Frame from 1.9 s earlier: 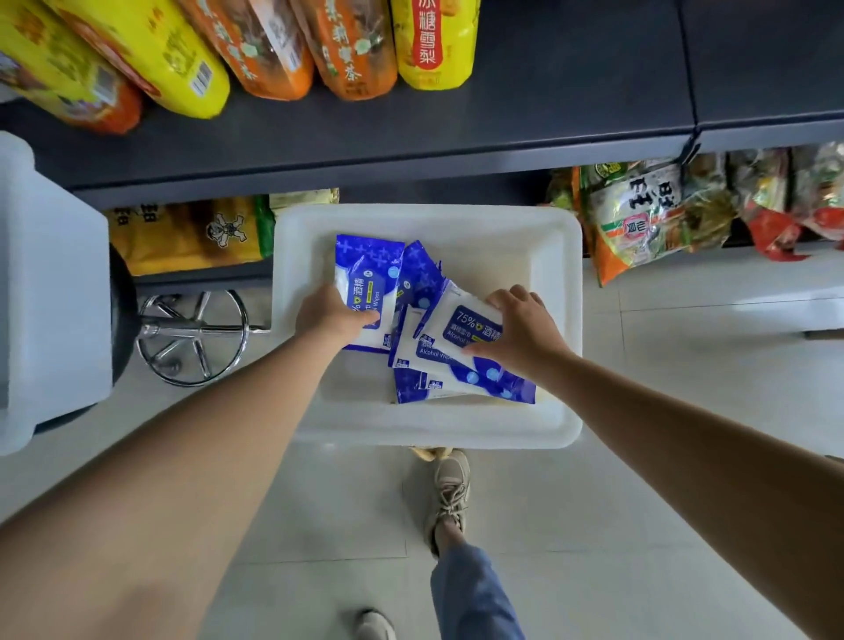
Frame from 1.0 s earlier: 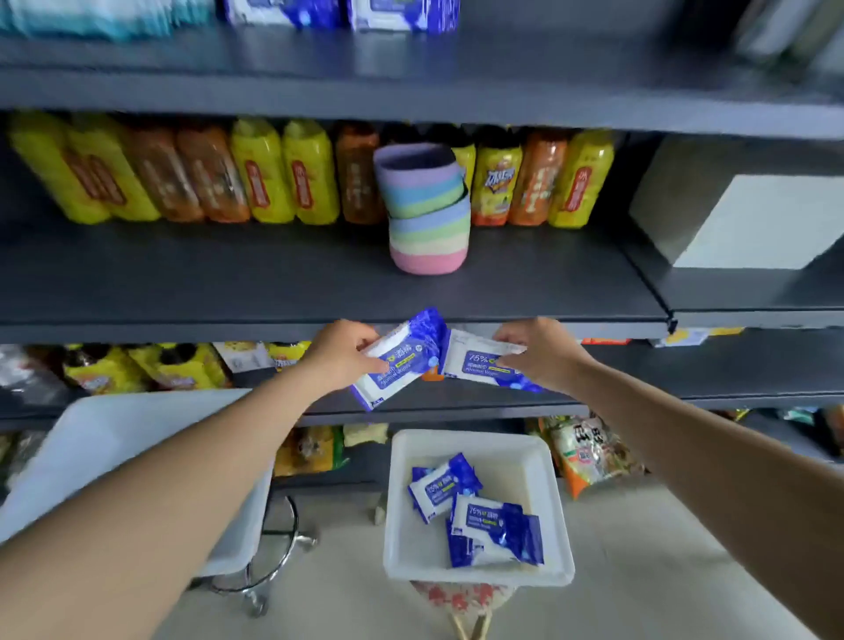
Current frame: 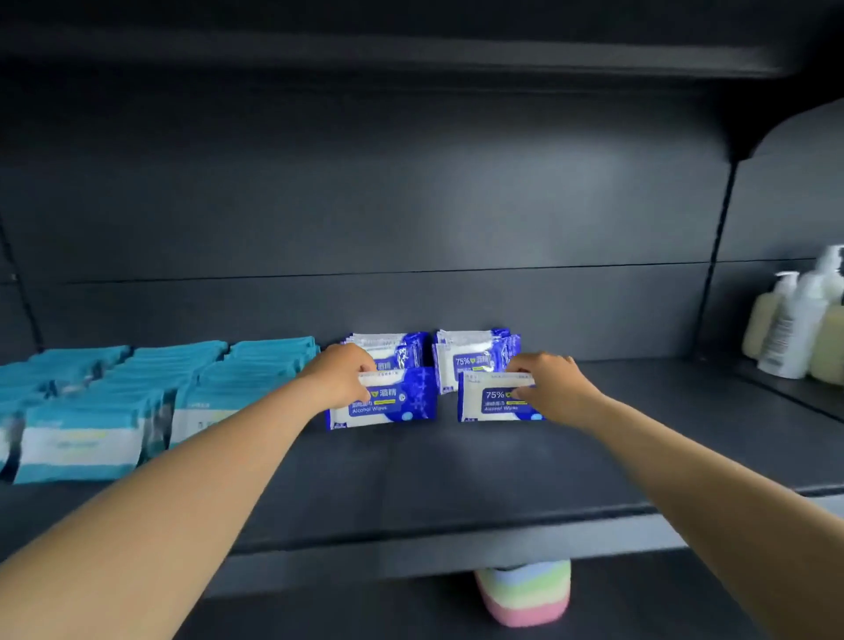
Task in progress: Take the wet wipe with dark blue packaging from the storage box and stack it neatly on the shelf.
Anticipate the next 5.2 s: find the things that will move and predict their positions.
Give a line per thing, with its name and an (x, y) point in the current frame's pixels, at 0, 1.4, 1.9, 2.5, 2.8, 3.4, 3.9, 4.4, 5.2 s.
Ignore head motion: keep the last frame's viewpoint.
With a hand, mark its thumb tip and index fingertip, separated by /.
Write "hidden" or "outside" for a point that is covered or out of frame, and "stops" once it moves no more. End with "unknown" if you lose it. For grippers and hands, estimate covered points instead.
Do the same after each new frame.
dark blue wet wipe pack: (382, 399) (389, 381) (394, 399) stops
dark blue wet wipe pack: (505, 397) (477, 360) stops
dark blue wet wipe pack: outside outside outside outside outside outside outside outside (462, 390)
dark blue wet wipe pack: outside outside outside outside outside outside outside outside (609, 416)
left hand: (370, 398)/(366, 384) (420, 429)/(412, 379) outside outside outside outside outside outside (446, 380)/(456, 370)
right hand: (518, 386)/(511, 379) (537, 432)/(534, 367) outside outside outside outside outside outside (619, 416)/(610, 409)

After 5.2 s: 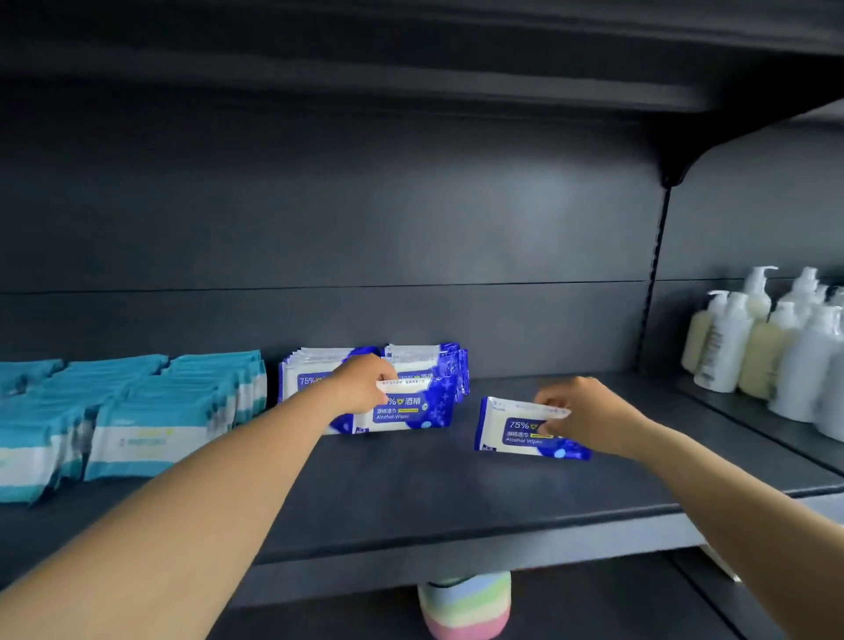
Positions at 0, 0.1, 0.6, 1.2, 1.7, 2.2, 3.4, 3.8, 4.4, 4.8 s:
dark blue wet wipe pack: (323, 417) (323, 417) (323, 417) (322, 415) (317, 402) (318, 386) (320, 387) (320, 386) (319, 407) (319, 407)
dark blue wet wipe pack: (402, 404) (411, 400) (419, 388) hidden hidden hidden hidden hidden hidden hidden
dark blue wet wipe pack: (531, 430) (521, 423) (485, 404) (431, 393) (428, 393) (426, 392) (427, 389) stops
left hand: (381, 394)/(393, 384) (393, 390)/(401, 376) (395, 375)/(398, 357) (322, 424)/(325, 393) (317, 415)/(309, 396) (316, 385)/(317, 358) (314, 392)/(321, 354) (320, 403)/(326, 356) (379, 615)/(371, 526) outside
right hand: (543, 430)/(534, 423) (530, 422)/(522, 414) (490, 401)/(483, 398) (430, 383)/(425, 365) (421, 399)/(424, 361) (418, 399)/(425, 358) (420, 398)/(422, 349) (429, 401)/(432, 349) outside/(573, 537) outside

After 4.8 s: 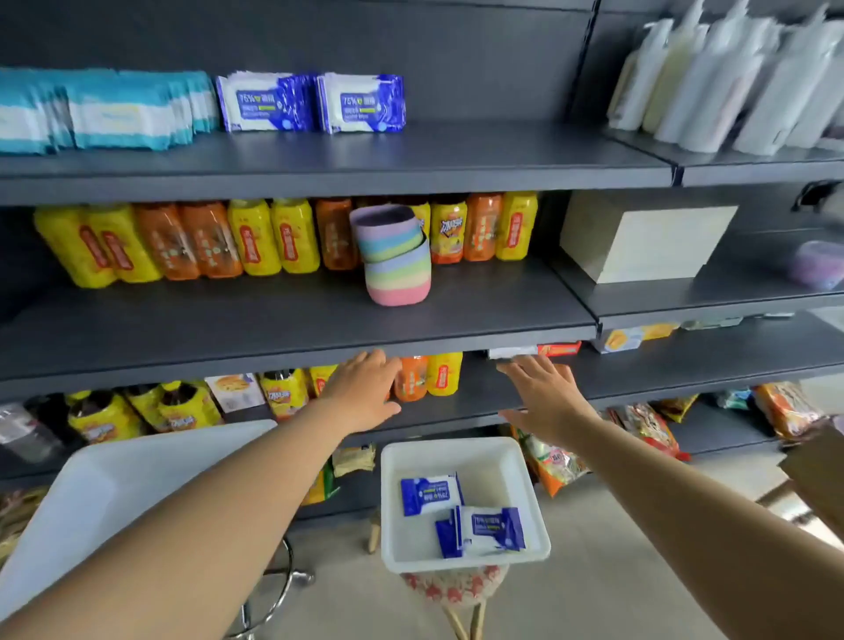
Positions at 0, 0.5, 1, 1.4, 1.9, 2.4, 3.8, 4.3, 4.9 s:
dark blue wet wipe pack: (430, 494) (430, 494) (436, 493) (434, 500) (406, 461) (294, 337) (262, 115) (264, 101) (250, 87)
dark blue wet wipe pack: (489, 529) (489, 529) (486, 525) (488, 526) (478, 485) (417, 325) (341, 82) (331, 76) (293, 77)
left hand: (402, 402)/(398, 363) (442, 507)/(431, 481) (436, 504)/(420, 477) (426, 510)/(416, 502) (401, 457)/(397, 454) (278, 336)/(274, 313) (257, 109)/(285, 85) (254, 91)/(271, 82) (241, 83)/(255, 49)
right hand: (494, 406)/(497, 355) (504, 505)/(502, 470) (486, 531)/(485, 503) (488, 531)/(494, 512) (487, 497)/(489, 491) (426, 319)/(435, 306) (366, 104)/(363, 89) (357, 101)/(354, 90) (320, 105)/(318, 97)

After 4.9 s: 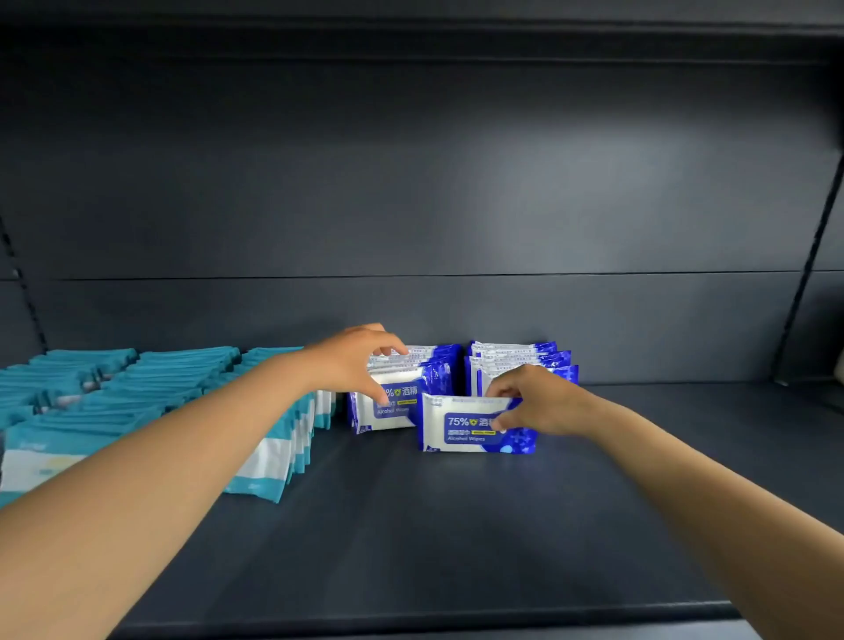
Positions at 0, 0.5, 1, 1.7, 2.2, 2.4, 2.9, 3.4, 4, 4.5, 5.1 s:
dark blue wet wipe pack: (477, 424) (405, 403) (401, 399) (407, 382) stops
left hand: (390, 400)/(409, 353) (383, 415)/(382, 365) (385, 424)/(380, 363) outside outside outside outside outside outside outside outside
right hand: (492, 429)/(491, 420) (405, 414)/(408, 357) (417, 419)/(422, 357) outside outside outside outside outside outside outside outside

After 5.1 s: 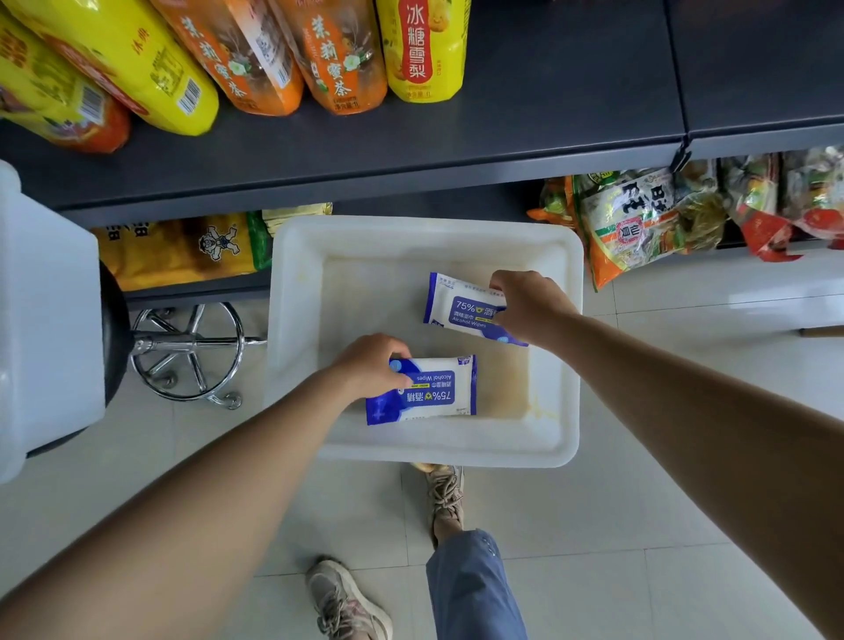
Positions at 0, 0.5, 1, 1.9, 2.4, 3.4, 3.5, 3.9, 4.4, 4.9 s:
dark blue wet wipe pack: (476, 310) (483, 296) (349, 175) hidden hidden hidden hidden hidden hidden hidden
dark blue wet wipe pack: (422, 389) (389, 367) outside hidden hidden hidden hidden hidden hidden hidden
left hand: (409, 380)/(410, 368) (378, 353)/(375, 330) (2, 351)/outside unknown
right hand: (491, 318)/(492, 294) (492, 310)/(504, 286) (358, 217)/(388, 165) unknown

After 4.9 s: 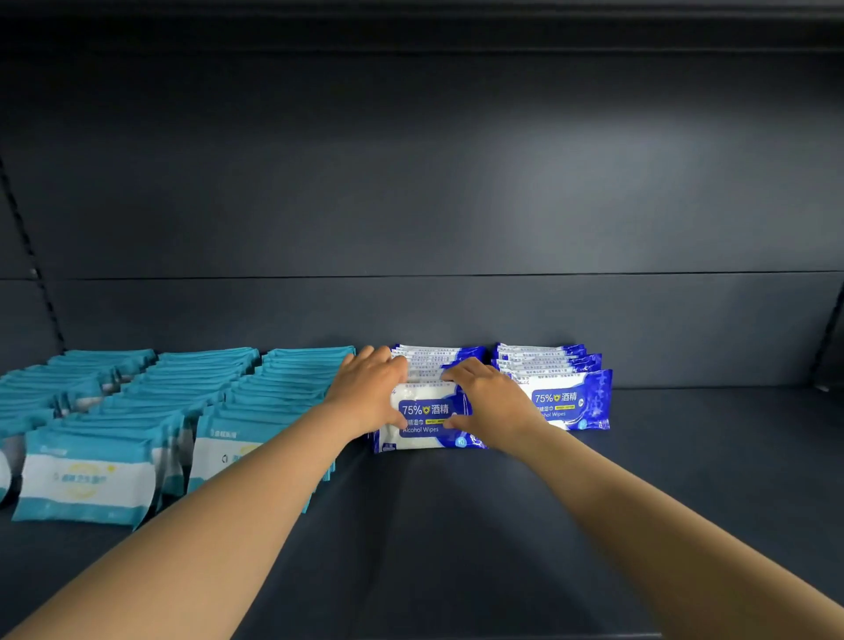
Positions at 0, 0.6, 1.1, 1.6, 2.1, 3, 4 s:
dark blue wet wipe pack: (431, 416) (438, 443) (438, 443) (438, 443) (440, 462) (424, 414) (421, 412)
left hand: (412, 418)/(404, 375) (401, 425)/(387, 361) (324, 636)/(306, 467) (372, 530)/(350, 462) (414, 476)/(407, 430) (396, 426)/(391, 372) (392, 430)/(398, 361)
right hand: (441, 416)/(440, 366) (437, 416)/(442, 363) outside/(504, 497) (497, 568)/(510, 481) (445, 476)/(444, 428) (419, 430)/(421, 369) (421, 427)/(418, 353)

